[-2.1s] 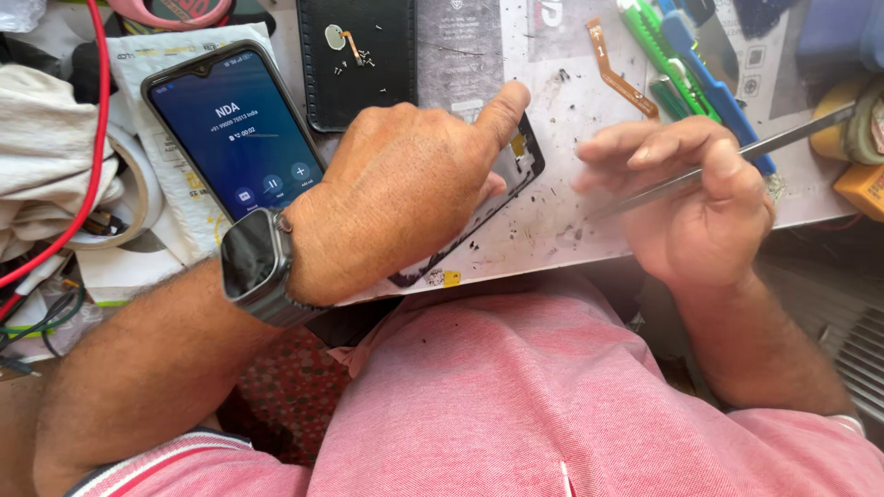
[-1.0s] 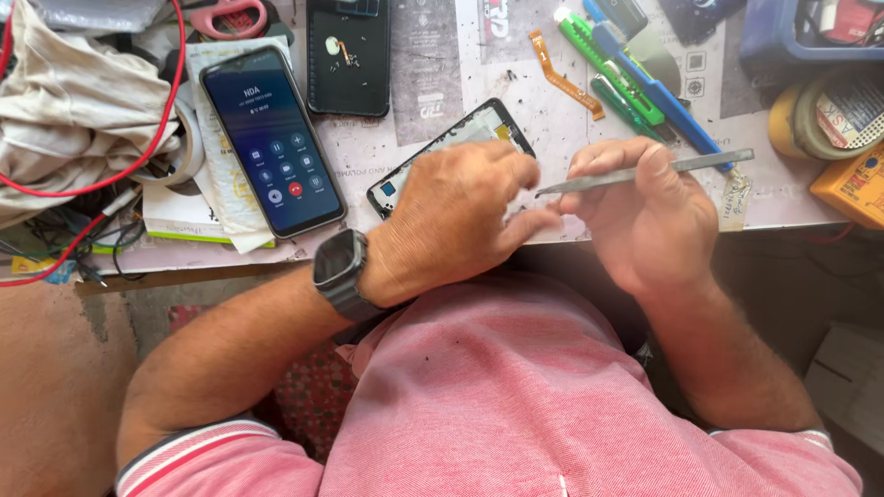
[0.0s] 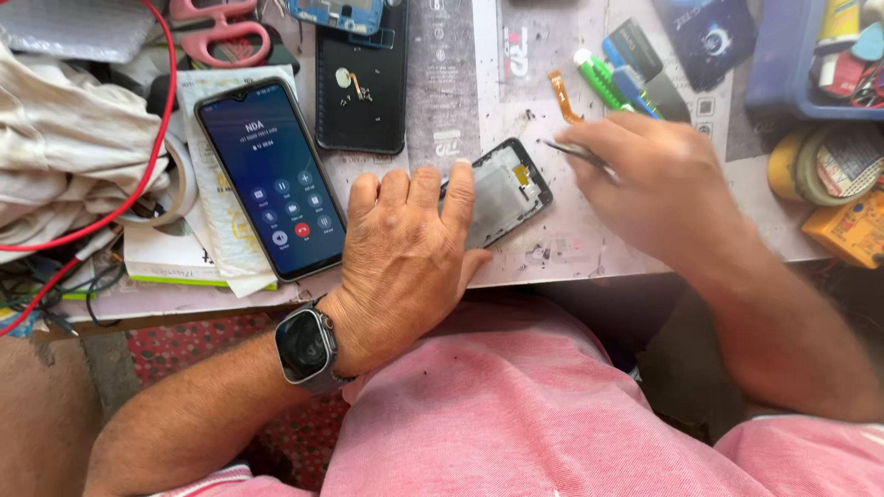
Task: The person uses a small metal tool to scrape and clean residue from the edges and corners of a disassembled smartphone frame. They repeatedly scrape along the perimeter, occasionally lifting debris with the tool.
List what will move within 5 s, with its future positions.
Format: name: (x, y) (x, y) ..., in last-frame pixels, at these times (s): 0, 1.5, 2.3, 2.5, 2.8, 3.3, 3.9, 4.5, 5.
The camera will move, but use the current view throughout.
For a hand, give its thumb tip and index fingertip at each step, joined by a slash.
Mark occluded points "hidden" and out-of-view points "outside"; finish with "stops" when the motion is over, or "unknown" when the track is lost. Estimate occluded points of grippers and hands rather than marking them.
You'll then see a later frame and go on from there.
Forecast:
metal tweezers: (597, 162) (573, 300) (572, 274) (617, 263) (708, 241) (636, 242) (625, 236) (639, 237) (640, 229)
disassembled smartphone frame: (477, 210) (478, 160) (478, 160) (478, 160) (478, 160) (500, 184) (503, 196) (509, 189) (509, 189)
left hand: (485, 258)/(462, 162) (462, 254)/(442, 224) (472, 228)/(454, 202) (477, 214)/(462, 186) (473, 186)/(454, 151) (488, 212)/(481, 143) (493, 211)/(518, 150) (492, 207)/(518, 166) (491, 209)/(519, 164)
right hand: (575, 159)/(572, 144) (576, 293)/(575, 276) (600, 259)/(581, 249) (592, 242)/(575, 237) (692, 221)/(638, 223) (582, 232)/(584, 209) (566, 225)/(584, 203) (576, 219)/(597, 210) (578, 212)/(600, 205)

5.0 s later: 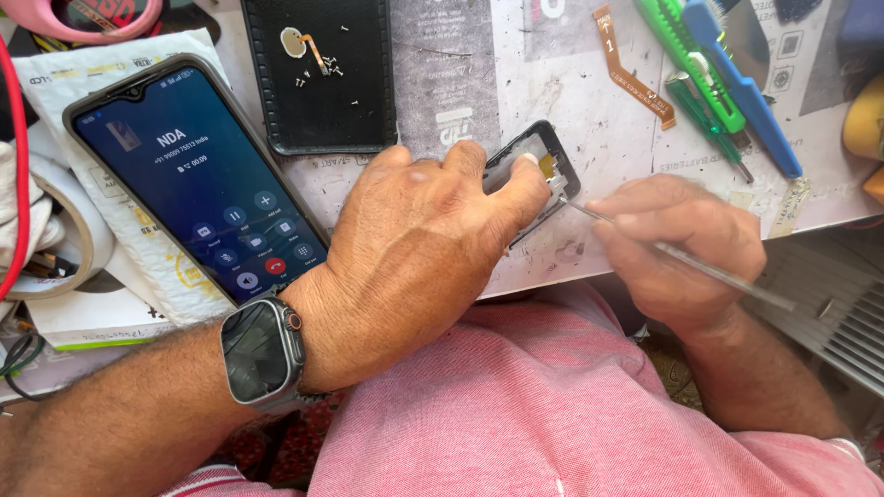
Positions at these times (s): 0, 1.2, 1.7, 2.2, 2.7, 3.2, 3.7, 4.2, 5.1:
metal tweezers: (677, 254) (680, 257) (684, 252) (680, 252) (638, 241) (551, 236) (567, 270) (583, 305) (553, 303)
disassembled smartphone frame: (508, 202) (509, 203) (509, 205) (506, 204) (507, 209) (492, 214) (489, 223) (495, 213) (496, 207)
left hand: (484, 225)/(522, 167) (485, 226)/(521, 172) (488, 229)/(522, 172) (489, 227)/(522, 171) (506, 251)/(522, 175) (505, 251)/(511, 203) (499, 260)/(512, 200) (502, 254)/(510, 194) (499, 247)/(510, 175)
right hand: (594, 220)/(627, 220) (594, 222)/(629, 222) (603, 217)/(642, 219) (600, 218)/(641, 222) (602, 225)/(603, 213) (568, 226)/(572, 220) (597, 214)/(610, 215) (571, 258)/(576, 237) (591, 233)/(565, 209)

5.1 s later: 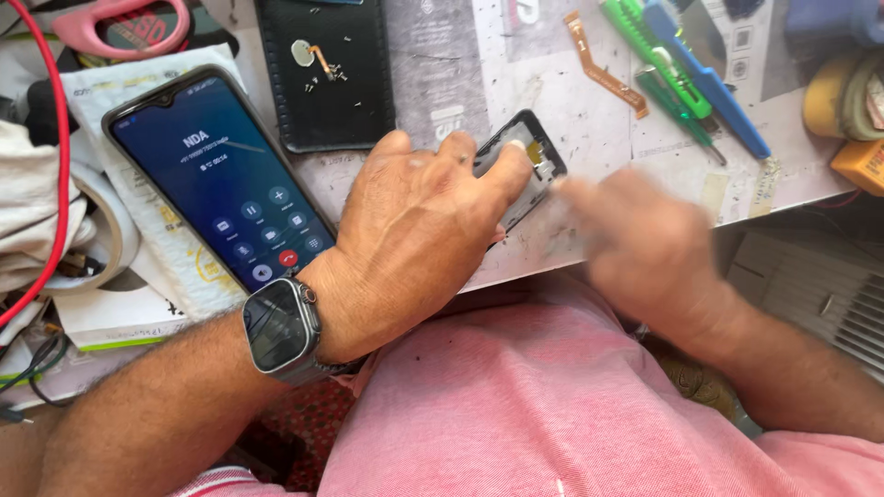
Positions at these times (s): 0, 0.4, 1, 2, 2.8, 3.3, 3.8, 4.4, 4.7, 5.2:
metal tweezers: (554, 280) (544, 281) (731, 204) (563, 281) (678, 222) (675, 180) (687, 169) (675, 130) (509, 379) (622, 428)
disassembled smartphone frame: (497, 189) (501, 187) (503, 186) (503, 191) (505, 194) (505, 199) (505, 200) (535, 162) (521, 167) (506, 163)
left hand: (501, 228)/(508, 158) (503, 231)/(510, 155) (501, 228)/(515, 152) (506, 232)/(520, 156) (513, 238)/(523, 156) (512, 240)/(521, 163) (514, 241)/(525, 160) (527, 183)/(530, 153) (514, 190)/(522, 152) (501, 191)/(507, 168)
right hand: (586, 214)/(560, 191) (592, 230)/(547, 197) (668, 209)/(630, 200) (574, 239)/(580, 220) (618, 212)/(626, 186) (596, 176)/(616, 157) (599, 169)/(617, 148) (694, 133)/(675, 138) (476, 353)/(461, 295) (550, 366)/(528, 313)

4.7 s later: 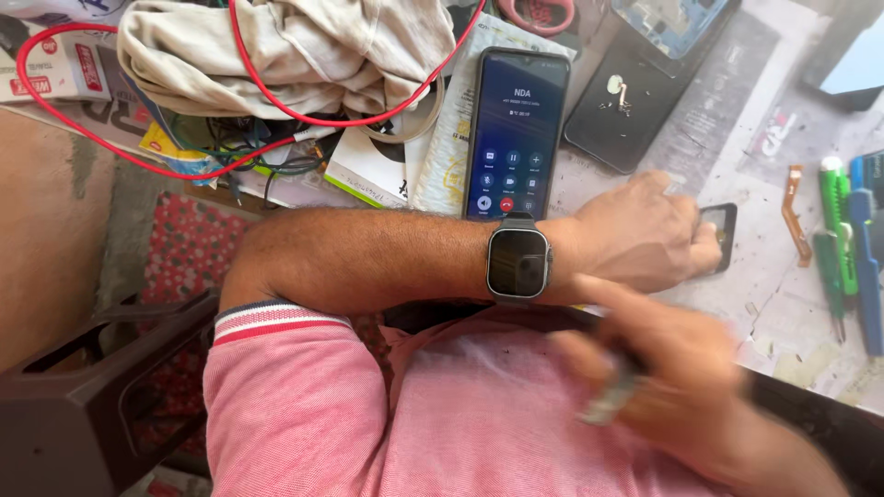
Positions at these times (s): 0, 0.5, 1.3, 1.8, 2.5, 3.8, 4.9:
metal tweezers: (615, 387) (738, 462) (796, 372) (775, 346) (805, 343) (717, 359) (709, 360)
disassembled smartphone frame: (693, 240) (685, 230) (697, 231) (689, 228) (685, 227) stops
left hand: (676, 254)/(701, 230) (666, 248)/(683, 234) (689, 245)/(758, 199) (676, 251)/(723, 212) (677, 248)/(713, 218) (679, 239)/(713, 216) (675, 247)/(723, 217)
right hand: (589, 352)/(617, 298) (691, 384)/(688, 336) (735, 327)/(771, 326) (715, 296)/(748, 296) (732, 288)/(753, 289) (669, 305)/(700, 317) (665, 307)/(695, 315)

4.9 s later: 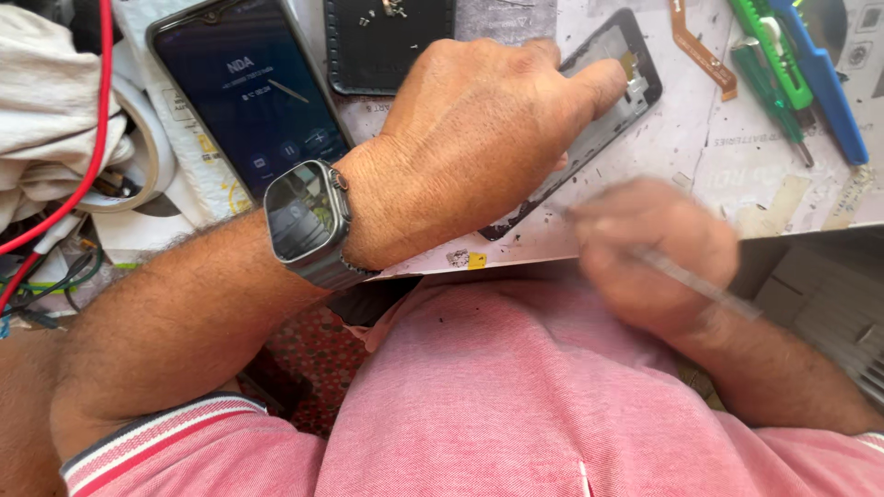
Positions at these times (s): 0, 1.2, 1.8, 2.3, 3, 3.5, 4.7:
metal tweezers: (655, 261) (672, 243) (668, 244) (722, 191) (691, 223) (732, 184) (698, 201)
right hand: (587, 222)/(617, 219) (602, 206)/(638, 206) (598, 211)/(630, 207) (625, 172)/(656, 173) (640, 162)/(680, 161) (662, 138)/(698, 143) (608, 187)/(623, 194)

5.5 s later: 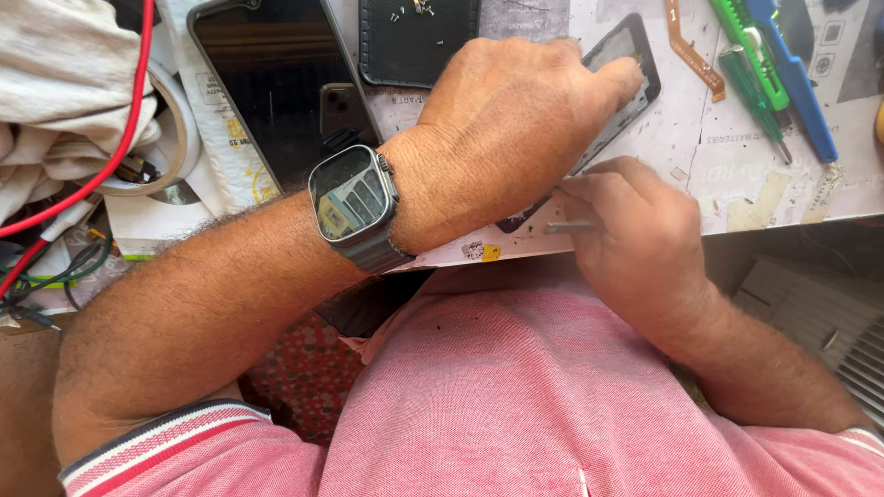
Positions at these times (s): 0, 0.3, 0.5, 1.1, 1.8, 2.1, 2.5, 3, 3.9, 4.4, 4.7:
metal tweezers: (577, 228) (532, 234) (555, 291) (706, 226) (693, 232) (681, 238) (701, 208) (722, 194) (685, 227) (662, 261) (676, 250)
disassembled smartphone frame: (559, 124) (556, 129) (556, 128) (572, 118) (572, 119) (576, 118) (576, 114) (581, 110) (581, 113) (587, 112) (590, 111)
left hand: (582, 123)/(600, 92) (583, 121)/(595, 93) (577, 117)/(600, 90) (578, 134)/(600, 85) (577, 121)/(599, 85) (576, 135)/(602, 81) (576, 146)/(607, 77) (580, 138)/(610, 77) (580, 142)/(614, 73) (581, 149)/(617, 74) (583, 150)/(616, 75)
right hand: (572, 199)/(572, 182) (561, 203)/(572, 193) (568, 247)/(585, 247) (661, 213)/(645, 194) (620, 196)/(646, 195) (615, 201)/(640, 198) (619, 197)/(644, 193) (634, 181)/(653, 180) (604, 213)/(626, 205) (600, 234)/(624, 220) (601, 232)/(623, 223)

